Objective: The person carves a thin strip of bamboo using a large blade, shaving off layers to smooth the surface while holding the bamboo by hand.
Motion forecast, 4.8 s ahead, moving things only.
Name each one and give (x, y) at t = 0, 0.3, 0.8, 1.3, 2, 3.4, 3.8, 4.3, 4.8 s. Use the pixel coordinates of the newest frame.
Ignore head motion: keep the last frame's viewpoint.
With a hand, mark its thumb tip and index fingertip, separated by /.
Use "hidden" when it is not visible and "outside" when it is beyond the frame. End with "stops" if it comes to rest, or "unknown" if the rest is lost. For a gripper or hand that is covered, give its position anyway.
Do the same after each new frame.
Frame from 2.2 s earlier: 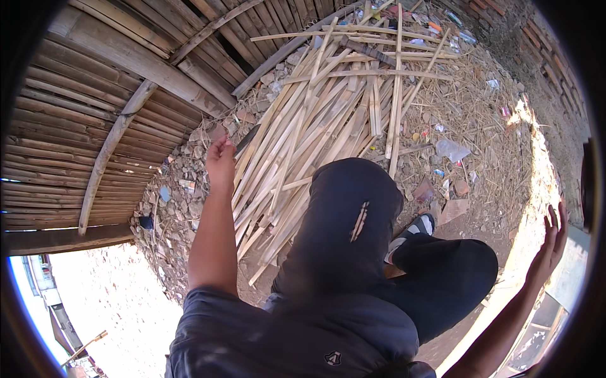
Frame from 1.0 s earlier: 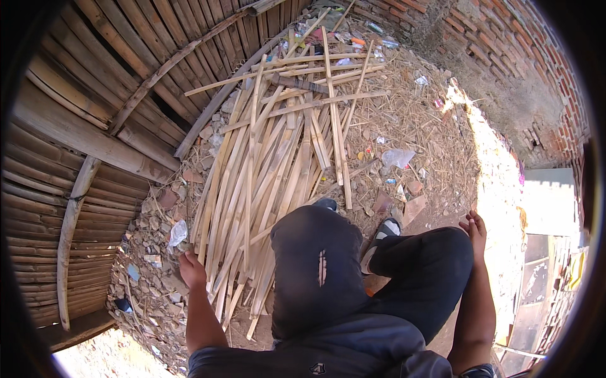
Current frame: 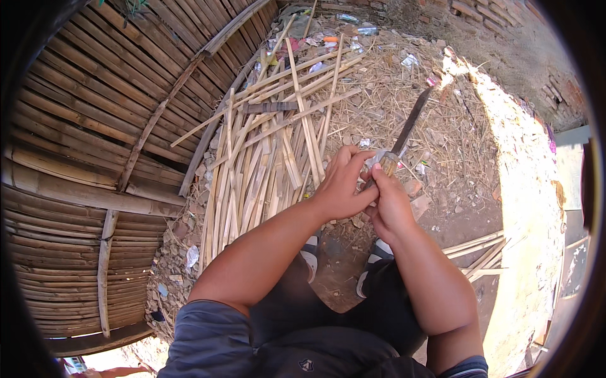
machete with wooden handle: (401, 140) (431, 133) (420, 127) (448, 97) (353, 128) (363, 121) (338, 155) (358, 120) (358, 125)
long thin bamboo strip: hidden hidden hidden (208, 187) (360, 104) (366, 105) (372, 107) (359, 97) (360, 104)
left hand: (373, 188)/(369, 154) (333, 164)/(322, 157) (243, 238)/(235, 238) (206, 264)/(207, 274) (291, 170)/(274, 171) (301, 180)/(287, 178) (299, 181)/(285, 178) (287, 169)/(273, 170) (288, 167)/(272, 170)
right hand: (377, 166)/(366, 174) (397, 153)/(392, 159) (397, 160)/(398, 154) (422, 145)/(419, 142) (393, 192)/(399, 168) (422, 180)/(426, 159) (406, 185)/(409, 167) (412, 177)/(416, 157) (411, 180)/(416, 159)

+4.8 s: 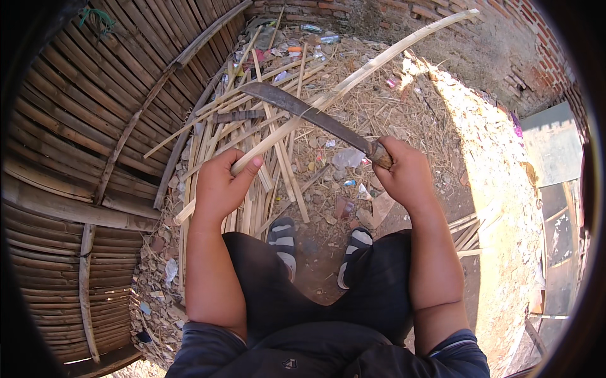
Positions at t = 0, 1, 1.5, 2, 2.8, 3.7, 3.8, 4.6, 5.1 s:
machete with wooden handle: (324, 121) (329, 118) (333, 114) (378, 82) (322, 124) (341, 104) (323, 123) (365, 91) (376, 82)
long thin bamboo strip: (325, 100) (335, 103) (342, 104) (325, 96) (335, 101) (340, 98) (340, 105) (325, 98) (316, 93)
left hand: (262, 161)/(246, 167) (262, 159)/(247, 164) (259, 161)/(248, 168) (246, 159)/(239, 166) (253, 160)/(243, 165) (254, 159)/(244, 165) (254, 161)/(244, 166) (245, 157)/(236, 162) (240, 156)/(230, 161)
right hand: (377, 165)/(379, 145) (381, 161)/(383, 145) (381, 156)/(385, 145) (402, 144)/(410, 129) (378, 157)/(379, 145) (383, 154)/(387, 139) (377, 160)/(379, 144) (395, 148)/(400, 136) (399, 144)/(406, 133)

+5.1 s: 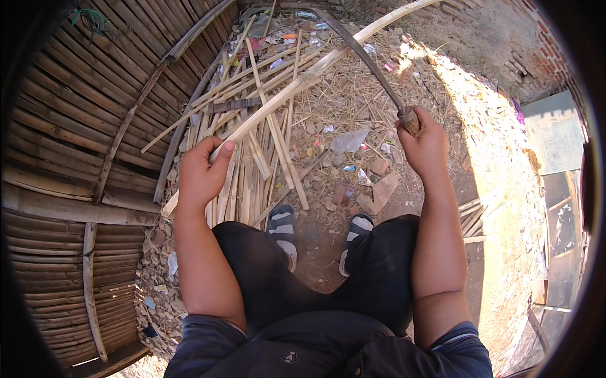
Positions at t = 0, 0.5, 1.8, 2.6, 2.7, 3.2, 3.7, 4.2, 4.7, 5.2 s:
machete with wooden handle: (371, 64) (322, 102) (398, 64) (372, 71) (384, 65) (364, 73) (296, 121) (316, 108) (335, 90) (338, 88)
long thin bamboo strip: (309, 77) (320, 78) (314, 79) (320, 80) (320, 78) (313, 78) (314, 84) (333, 86) (323, 84) (316, 90)
left hand: (234, 143)/(225, 150) (238, 145)/(229, 151) (236, 144)/(231, 152) (240, 145)/(235, 156) (240, 144)/(235, 155) (237, 144)/(232, 153) (244, 144)/(238, 154) (250, 146)/(240, 153) (245, 145)/(236, 152) (242, 145)/(233, 151)
right hand: (397, 127)/(404, 115) (373, 147)/(375, 129) (401, 121)/(409, 111) (373, 131)/(380, 128) (379, 127)/(385, 124) (374, 133)/(382, 127) (354, 151)/(360, 128) (368, 141)/(373, 123) (378, 138)/(383, 122) (377, 139)/(382, 122)

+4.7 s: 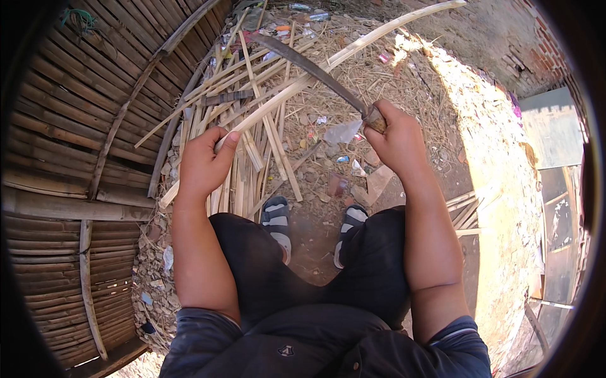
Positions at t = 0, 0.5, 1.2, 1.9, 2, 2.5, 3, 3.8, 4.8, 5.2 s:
machete with wooden handle: (327, 78) (329, 77) (313, 97) (320, 88) (321, 90) (321, 108) (335, 99) (349, 79) (307, 98) (288, 112)
long thin bamboo strip: (314, 73) (307, 79) (324, 81) (307, 90) (304, 94) (305, 111) (309, 118) (316, 104) (268, 122) (273, 119)
left hand: (235, 136)/(226, 143) (232, 136)/(223, 142) (241, 138)/(232, 145) (246, 138)/(233, 143) (246, 137)/(233, 142) (244, 148)/(228, 154) (195, 125)/(196, 111) (123, 70)/(150, 60) (62, 164)/(96, 110) (75, 162)/(108, 108)
right hand: (370, 127)/(376, 111) (369, 129)/(375, 112) (365, 141)/(367, 123) (365, 134)/(368, 118) (367, 136)/(369, 120) (364, 147)/(363, 128) (366, 141)/(367, 121) (366, 131)/(373, 124) (321, 156)/(337, 149) (312, 165)/(328, 154)

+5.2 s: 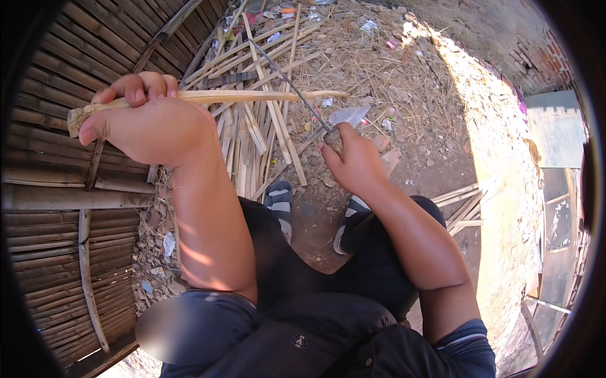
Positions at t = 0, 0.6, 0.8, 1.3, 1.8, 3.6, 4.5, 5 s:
machete with wooden handle: (298, 93) (302, 93) (303, 100) (302, 100) (337, 72) (310, 100) (302, 92) (300, 87)
long thin bamboo strip: (288, 96) (298, 95) (297, 94) (295, 96) (288, 96) (301, 92) (297, 95) (295, 94)
left hand: (69, 146)/(105, 85) (71, 145)/(116, 79) (72, 144)/(114, 84) (75, 146)/(118, 84) (82, 137)/(118, 87) (90, 127)/(134, 75) (93, 126)/(136, 77) (95, 126)/(139, 76)
right hand: (323, 148)/(339, 137) (325, 147)/(339, 136) (325, 147)/(338, 136) (320, 148)/(335, 139) (336, 127)/(351, 121) (324, 143)/(337, 135) stops

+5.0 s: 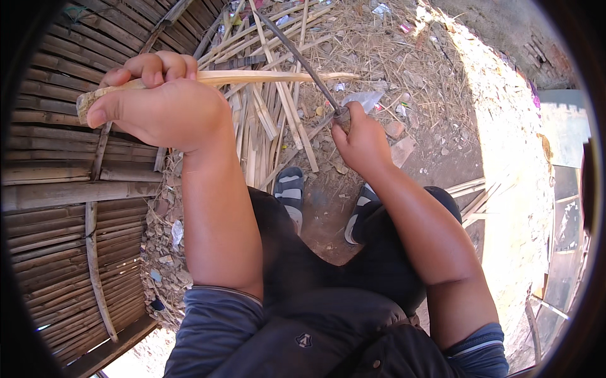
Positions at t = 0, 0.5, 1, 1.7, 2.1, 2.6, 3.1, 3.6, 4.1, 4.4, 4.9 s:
machete with wooden handle: (309, 70) (303, 72) (335, 57) (418, 34) (444, 49) (476, 62) (481, 60) (422, 17) (287, 95) (334, 55) (361, 40)
long thin bamboo strip: (303, 77) (301, 77) (304, 77) (326, 50) (358, 73) (400, 72) (404, 76) (343, 64) (308, 39) (328, 48) (335, 44)
left hand: (83, 124)/(128, 66) (81, 128)/(125, 68) (67, 138)/(102, 86) (59, 241)/(61, 233) (92, 199)/(98, 178) (219, 120)/(181, 88) (304, 144)/(283, 141) (269, 119)/(259, 123) (259, 118)/(248, 128) (259, 118)/(245, 129) (258, 117)/(240, 135)
right hand: (336, 127)/(348, 117) (334, 130)/(346, 119) (339, 112)/(351, 108) (389, 51)/(387, 61) (401, 54)/(408, 60) (433, 55)/(438, 59) (443, 61)/(448, 60) (420, 80)/(427, 67) (347, 129)/(357, 108) (377, 108)/(390, 92) (391, 96)/(405, 88)

